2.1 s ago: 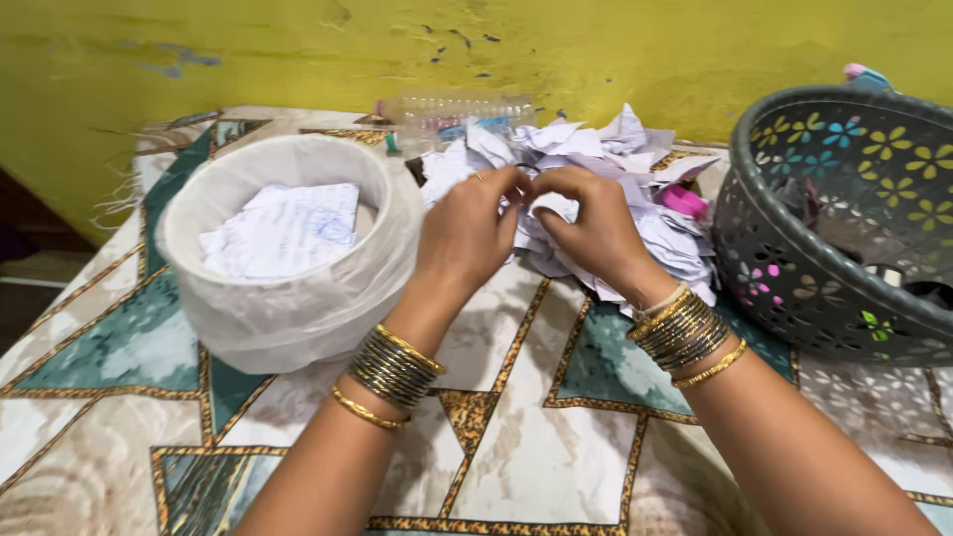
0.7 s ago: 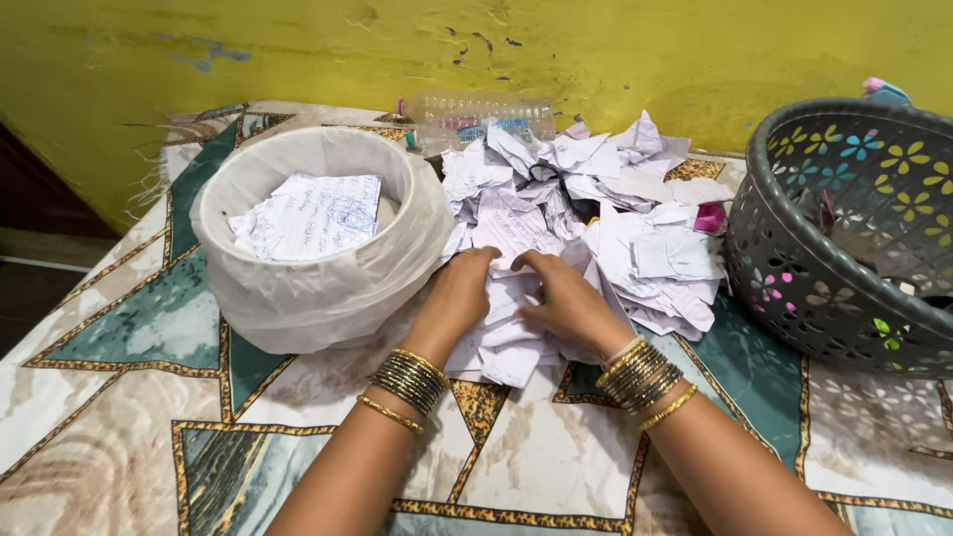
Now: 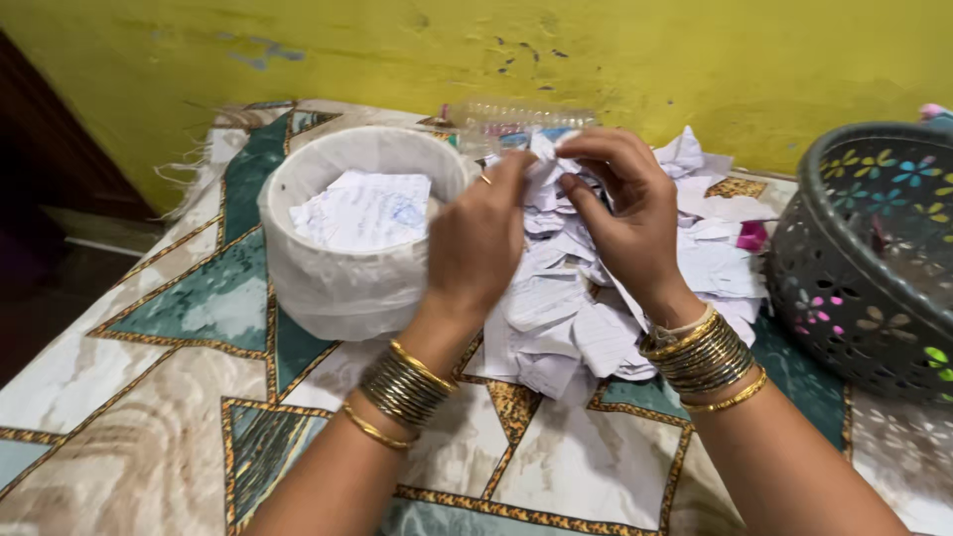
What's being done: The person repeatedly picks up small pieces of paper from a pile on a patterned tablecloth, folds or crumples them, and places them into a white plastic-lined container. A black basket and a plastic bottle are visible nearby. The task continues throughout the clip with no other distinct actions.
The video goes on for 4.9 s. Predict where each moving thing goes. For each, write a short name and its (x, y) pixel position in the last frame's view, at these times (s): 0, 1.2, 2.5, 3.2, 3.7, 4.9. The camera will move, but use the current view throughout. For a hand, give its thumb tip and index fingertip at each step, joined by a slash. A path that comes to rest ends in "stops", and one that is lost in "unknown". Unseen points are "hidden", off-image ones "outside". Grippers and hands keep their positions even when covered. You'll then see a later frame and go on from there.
pink-lined paper scraps: (546, 161) (373, 207) (371, 209) (371, 209) (371, 209) hidden
white handwritten paper scraps: (548, 310) (548, 310) (536, 311) (566, 189) (356, 102) (376, 205)
left hand: (514, 195)/(528, 154) (358, 242)/(362, 205) (529, 320)/(514, 259) (535, 235)/(541, 211) (321, 135)/(339, 121) (345, 264)/(356, 210)
right hand: (562, 182)/(563, 152) (390, 234)/(388, 241) (552, 325)/(523, 252) (588, 193)/(573, 179) (440, 166)/(400, 144) (376, 249)/(365, 253)

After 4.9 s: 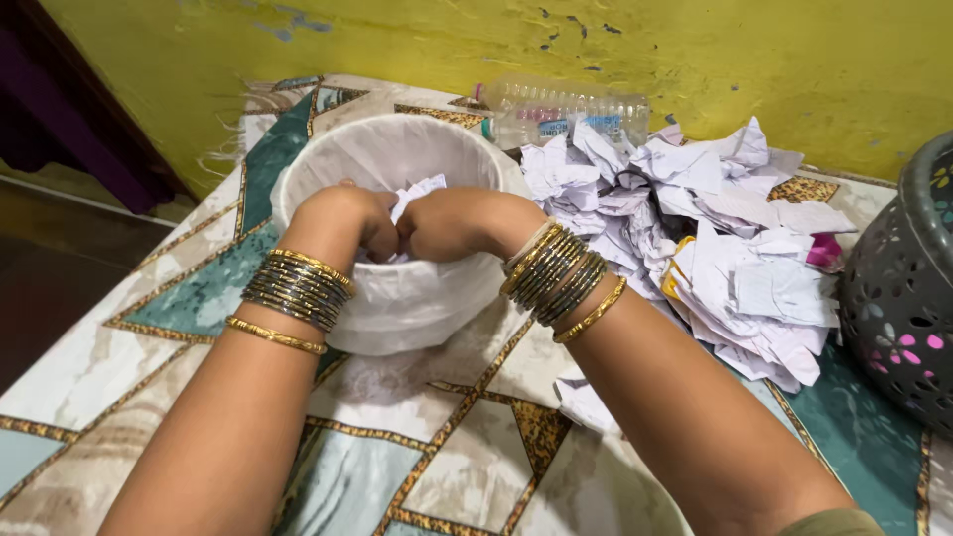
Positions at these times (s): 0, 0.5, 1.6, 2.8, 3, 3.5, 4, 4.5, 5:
folded white paper scraps: hidden hidden (674, 368) (442, 163) (437, 180) (420, 187) (431, 202) (461, 214) (461, 214)
left hand: (378, 262)/(392, 203) (370, 210)/(375, 196) (635, 363)/(655, 333) (403, 201)/(428, 182) (408, 215)/(422, 215) (420, 270)/(430, 234) (444, 234)/(420, 209) (451, 142)/(448, 156) (650, 335)/(639, 330)
right hand: (413, 251)/(400, 253) (452, 205)/(430, 183) (686, 386)/(652, 315) (481, 180)/(456, 161) (463, 203)/(441, 181) (450, 259)/(432, 230) (453, 216)/(421, 185) (551, 201)/(524, 176) (659, 352)/(623, 292)

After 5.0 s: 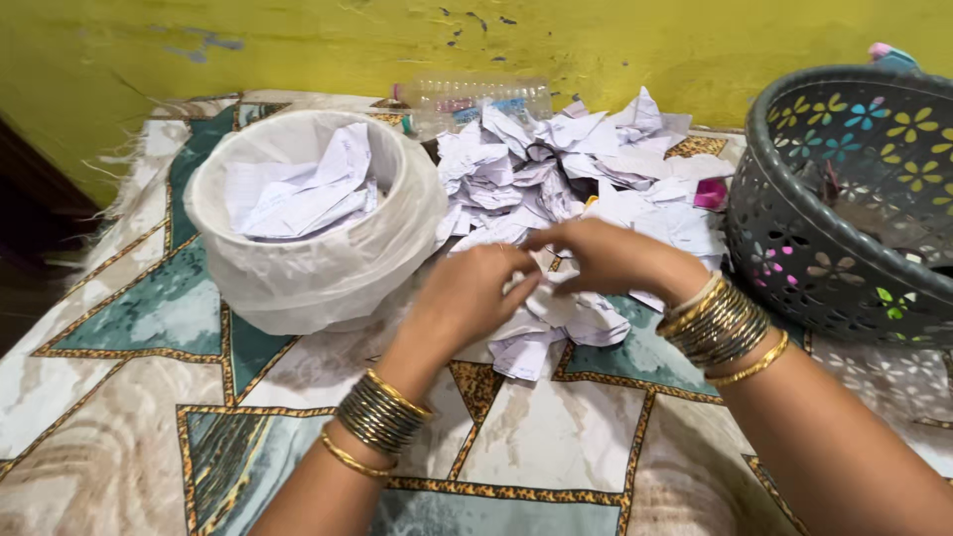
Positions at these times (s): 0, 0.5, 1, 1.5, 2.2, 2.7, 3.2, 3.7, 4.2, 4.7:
crumpled white paper scraps: (551, 325) (542, 316) (526, 229) (428, 147) (319, 145) (329, 213) (331, 203) stops
left hand: (538, 281)/(532, 279) (540, 339)/(543, 289) (515, 250)/(513, 217) (302, 127)/(298, 122) (274, 167)/(270, 137) (274, 212)/(288, 196) (341, 260)/(298, 235) (343, 187)/(290, 190) (490, 201)/(474, 202) (590, 261)/(588, 232)
right hand: (556, 298)/(519, 250) (569, 323)/(528, 273) (558, 224)/(539, 204) (519, 123)/(497, 108) (371, 134)/(375, 114) (362, 219)/(329, 205) (360, 245)/(351, 230) (356, 183)/(336, 160) (490, 228)/(469, 197) (605, 253)/(619, 200)

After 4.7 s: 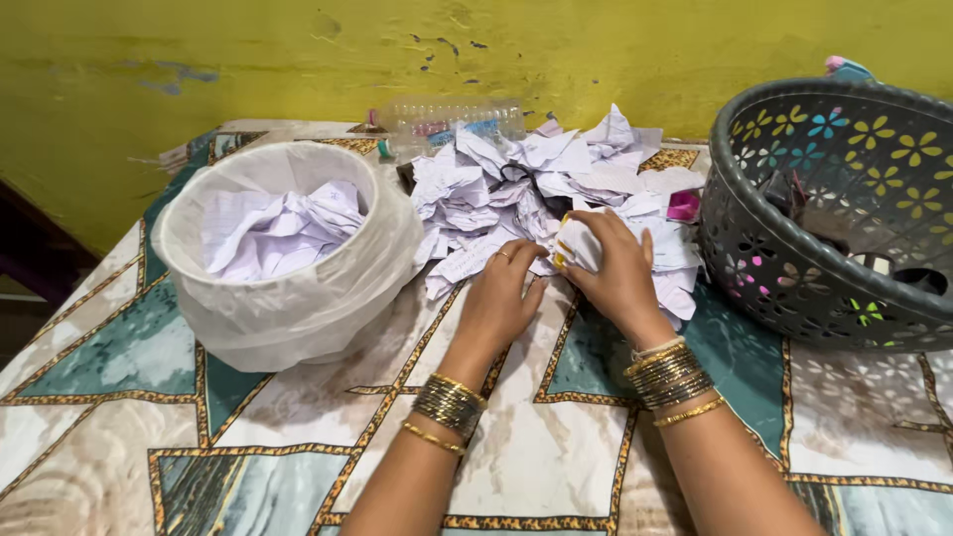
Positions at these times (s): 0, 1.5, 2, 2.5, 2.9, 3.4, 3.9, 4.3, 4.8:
stack of creased paper scraps: (618, 241) (597, 241) (573, 235) (465, 184) (274, 209) (281, 222) (265, 197) (269, 219) (269, 219)
left hand: (546, 281)/(542, 252) (547, 271)/(564, 241) (580, 265)/(546, 199) (430, 169)/(443, 144) (259, 237)/(252, 195) (260, 239)/(264, 224) (244, 212)/(243, 188) (368, 187)/(387, 167) (535, 264)/(549, 240)
right hand: (563, 271)/(572, 218) (651, 246)/(637, 208) (610, 256)/(579, 211) (511, 231)/(487, 178) (305, 233)/(277, 229) (300, 266)/(296, 261) (292, 229)/(268, 229) (434, 218)/(423, 209) (571, 266)/(609, 217)

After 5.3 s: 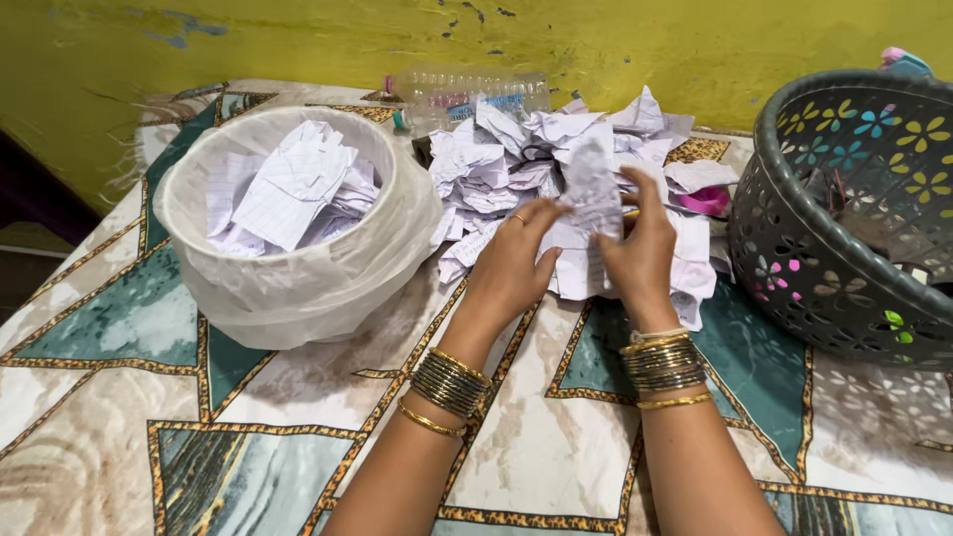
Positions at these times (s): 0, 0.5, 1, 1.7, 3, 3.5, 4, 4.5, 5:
creased handwritten paper sheet: (588, 216) (566, 179) (433, 135) (272, 185) (305, 165) (306, 192) stops
pink-lined paper sheet: hidden (660, 270) (660, 270) (660, 270) (660, 270) (660, 270) (613, 271) (621, 275) (514, 206)
left hand: (560, 249)/(572, 202) (553, 210)/(572, 177) (407, 163)/(417, 164) (216, 216)/(230, 183) (320, 187)/(293, 185) (512, 211)/(506, 198) (568, 268)/(579, 232) (573, 289)/(574, 242) (505, 216)/(522, 172)
right hand: (595, 236)/(624, 173) (587, 208)/(587, 167) (483, 203)/(529, 126) (336, 192)/(309, 189) (335, 202)/(315, 153) (510, 213)/(504, 164) (620, 259)/(616, 210) (650, 246)/(648, 216) (530, 201)/(530, 189)

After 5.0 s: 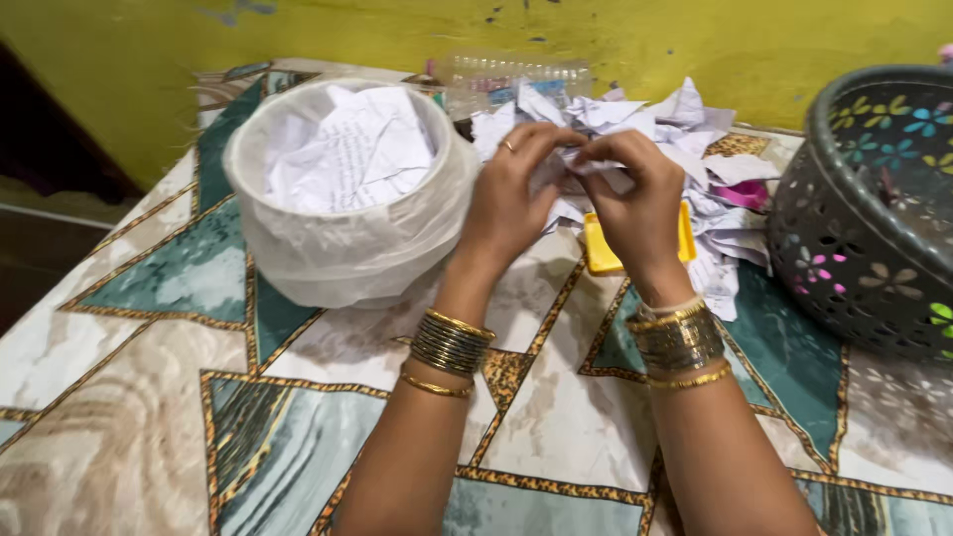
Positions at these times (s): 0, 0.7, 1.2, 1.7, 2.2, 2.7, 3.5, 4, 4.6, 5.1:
yellow plastic case: (637, 238) (637, 238) (637, 238) (637, 238) (637, 238) (632, 228) (659, 204) (924, 132) outside hidden
pink-lined paper sheet: (575, 161) (339, 152) (341, 140) (348, 141) (381, 151) stops
left hand: (554, 181)/(576, 136) (295, 134)/(302, 118) (333, 166)/(323, 171) (344, 165)/(331, 192) (377, 154)/(353, 128) (609, 241)/(621, 209) (625, 250)/(621, 196) (839, 173)/(854, 97) (935, 182)/outside (827, 189)/(861, 111)
right hand: (582, 165)/(584, 153) (380, 139)/(337, 121) (362, 174)/(348, 164) (381, 180)/(369, 177) (428, 160)/(422, 105) (633, 225)/(646, 178) (688, 198)/(694, 164) outside outside (938, 124)/(934, 111)

